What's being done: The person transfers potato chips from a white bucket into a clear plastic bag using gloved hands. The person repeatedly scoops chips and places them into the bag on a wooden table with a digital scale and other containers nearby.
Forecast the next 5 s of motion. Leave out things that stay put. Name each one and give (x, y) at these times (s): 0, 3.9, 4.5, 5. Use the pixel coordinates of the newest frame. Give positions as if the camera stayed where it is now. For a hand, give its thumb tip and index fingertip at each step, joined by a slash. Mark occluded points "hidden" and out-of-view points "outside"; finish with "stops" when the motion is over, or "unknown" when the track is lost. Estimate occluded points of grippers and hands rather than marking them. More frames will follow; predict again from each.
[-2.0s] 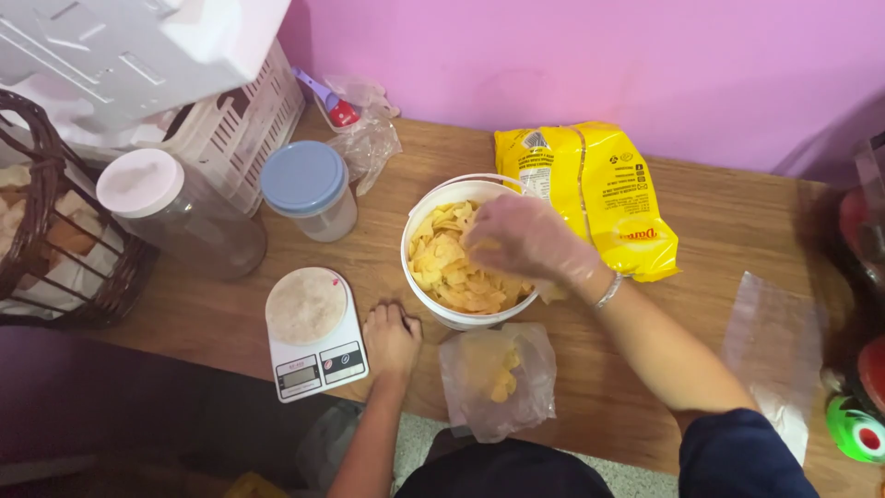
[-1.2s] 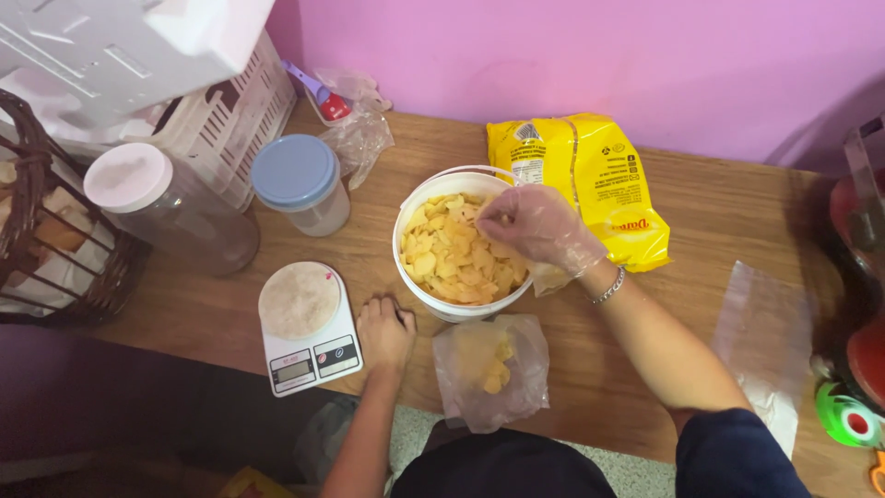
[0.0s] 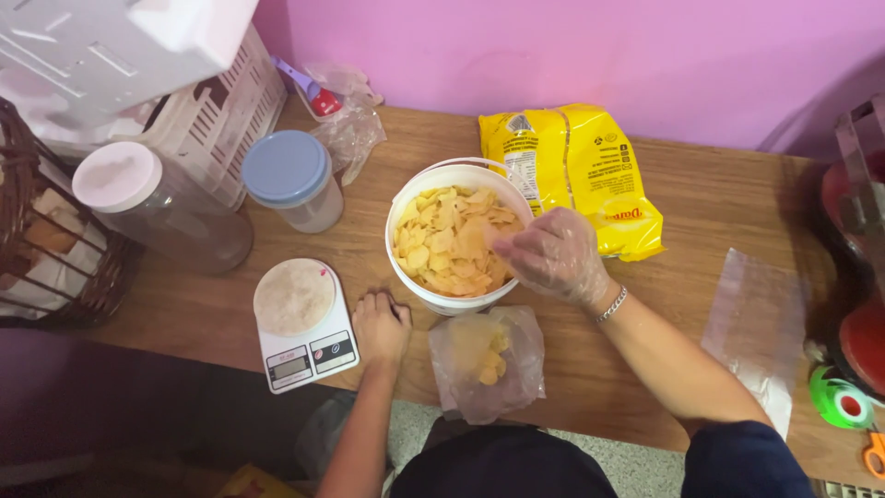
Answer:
left hand: (396, 305)/(389, 304) (427, 450)/(428, 445) (388, 321)/(389, 315) (402, 316)/(394, 312)
right hand: (504, 263)/(505, 255) (458, 215)/(445, 202) (460, 216)/(472, 217) (446, 190)/(455, 191)

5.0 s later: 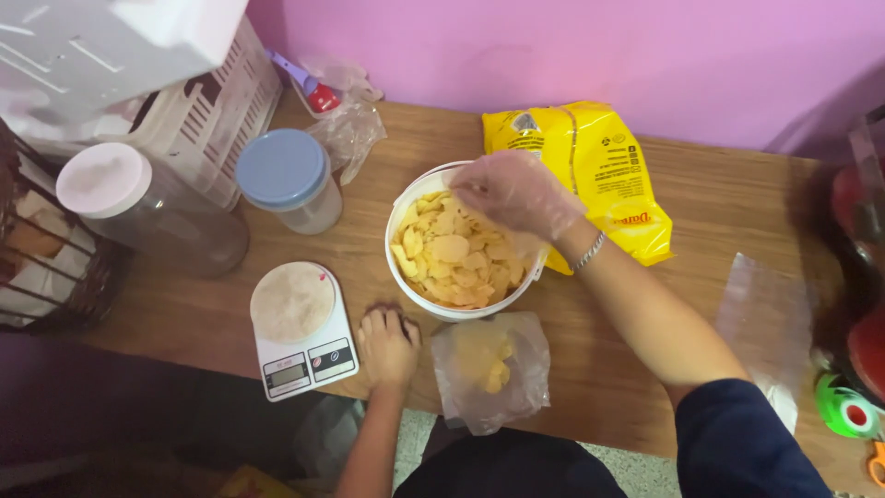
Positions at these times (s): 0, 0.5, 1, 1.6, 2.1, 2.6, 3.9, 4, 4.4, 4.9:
potato chip: hidden hidden hidden hidden hidden hidden (519, 379) (523, 400) (489, 377) hidden
right hand: (455, 192)/(463, 193) (489, 196)/(488, 202) (482, 206)/(492, 200) (487, 183)/(473, 178) (476, 184)/(475, 179) (463, 232)/(466, 227) (530, 369)/(527, 361) (534, 399)/(532, 388) (489, 370)/(496, 371) (501, 362)/(505, 365)

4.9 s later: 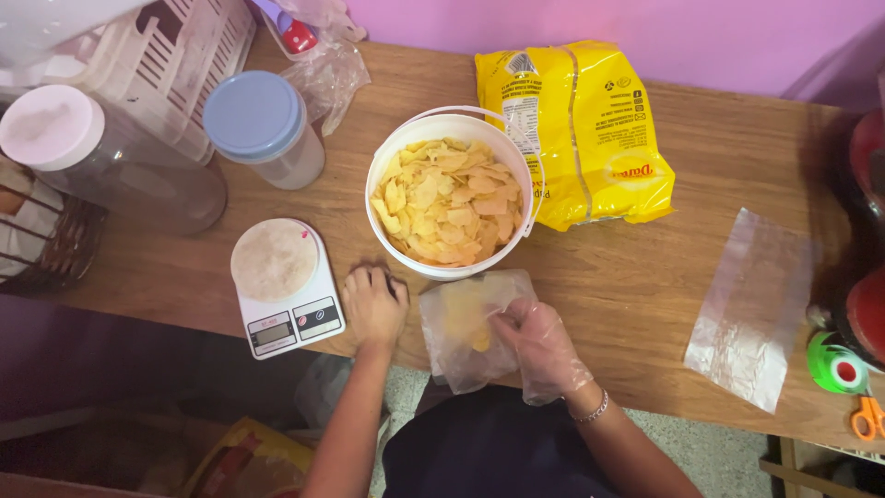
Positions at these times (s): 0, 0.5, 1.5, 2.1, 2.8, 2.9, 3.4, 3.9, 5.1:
potato chip: hidden hidden hidden (422, 165) (459, 213) (464, 231) (490, 351) hidden hidden
right hand: (492, 322)/(496, 325) (520, 274)/(517, 265) (402, 232)/(411, 228) (431, 184)/(422, 172) (472, 214)/(482, 201) (487, 248)/(482, 249) (502, 361)/(496, 356) (467, 349)/(479, 309) (365, 227)/(375, 222)

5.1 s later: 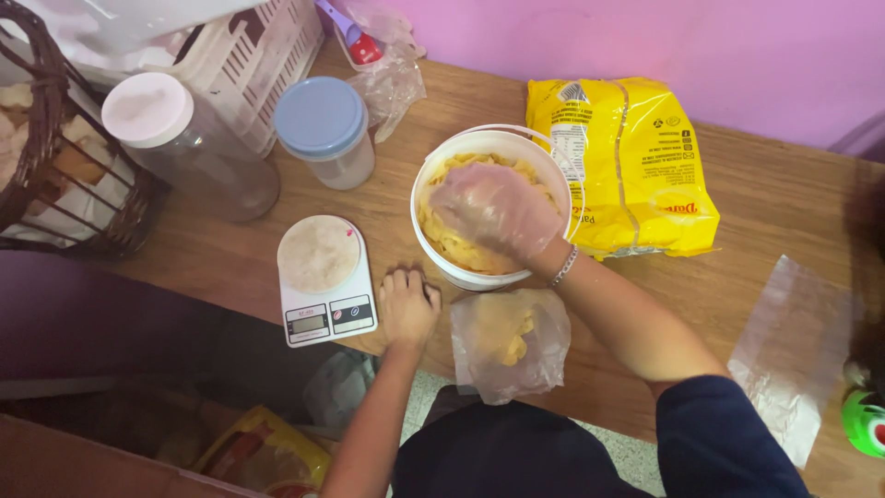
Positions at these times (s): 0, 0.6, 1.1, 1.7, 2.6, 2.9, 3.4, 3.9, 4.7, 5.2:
potato chip: hidden (536, 172) (548, 383) (505, 353) hidden hidden hidden hidden hidden hidden
potato chip: hidden hidden hidden hidden hidden hidden (484, 179) (559, 403) hidden hidden
right hand: (416, 236)/(426, 233) (522, 163)/(515, 165) (542, 375)/(529, 363) (501, 371)/(516, 355) (465, 172)/(463, 160) (448, 157)/(460, 156) (503, 182)/(499, 176) (563, 392)/(545, 376) (523, 368)/(534, 317) (579, 396)/(550, 383)

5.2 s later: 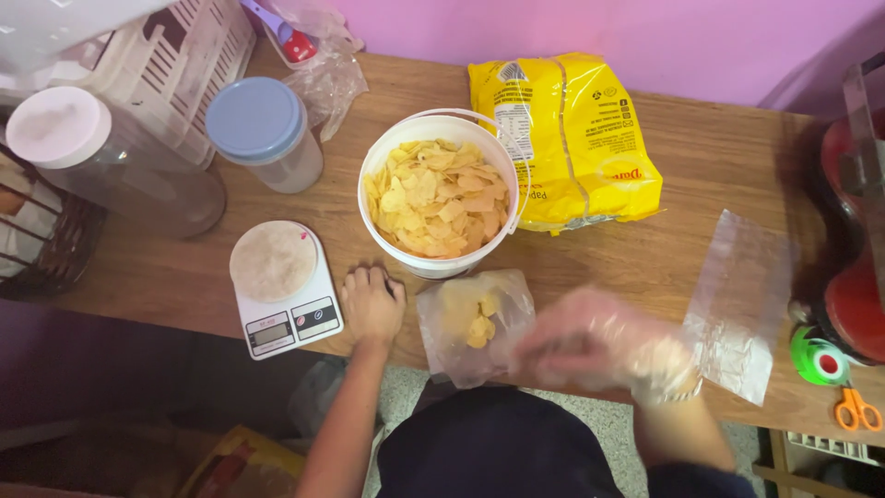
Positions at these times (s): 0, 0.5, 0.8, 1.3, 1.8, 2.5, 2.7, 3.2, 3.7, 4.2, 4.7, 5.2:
potato chip: hidden hidden (485, 170) (494, 179) (495, 379) (480, 331) hidden hidden hidden hidden hidden hidden
right hand: (530, 360)/(501, 352) (485, 217)/(483, 203) (489, 176)/(497, 177) (509, 169)/(501, 167) (500, 364)/(495, 361) (484, 364)/(493, 307) (482, 381)/(475, 334) (527, 231)/(511, 199) (493, 179)/(500, 168) (487, 157)/(486, 150) (482, 159)/(479, 156) (417, 187)/(425, 176)

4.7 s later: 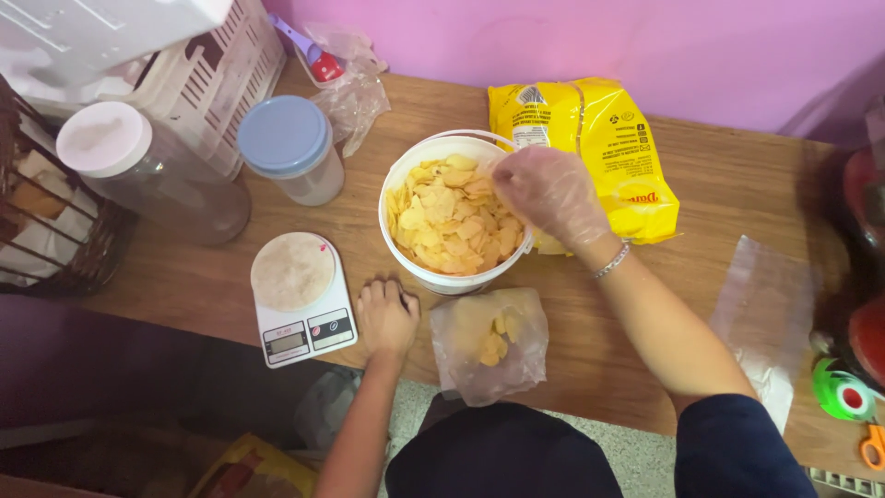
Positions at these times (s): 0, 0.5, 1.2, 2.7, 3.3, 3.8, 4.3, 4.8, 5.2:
potato chip: hidden hidden (433, 212) (487, 346) hidden hidden hidden hidden hidden
right hand: (499, 178)/(497, 175) (435, 203)/(443, 192) (440, 209)/(433, 198) (498, 351)/(504, 340) (502, 368)/(495, 338) (527, 261)/(515, 239) (495, 234)/(473, 219) (492, 250)/(480, 238) (483, 203)/(475, 193)

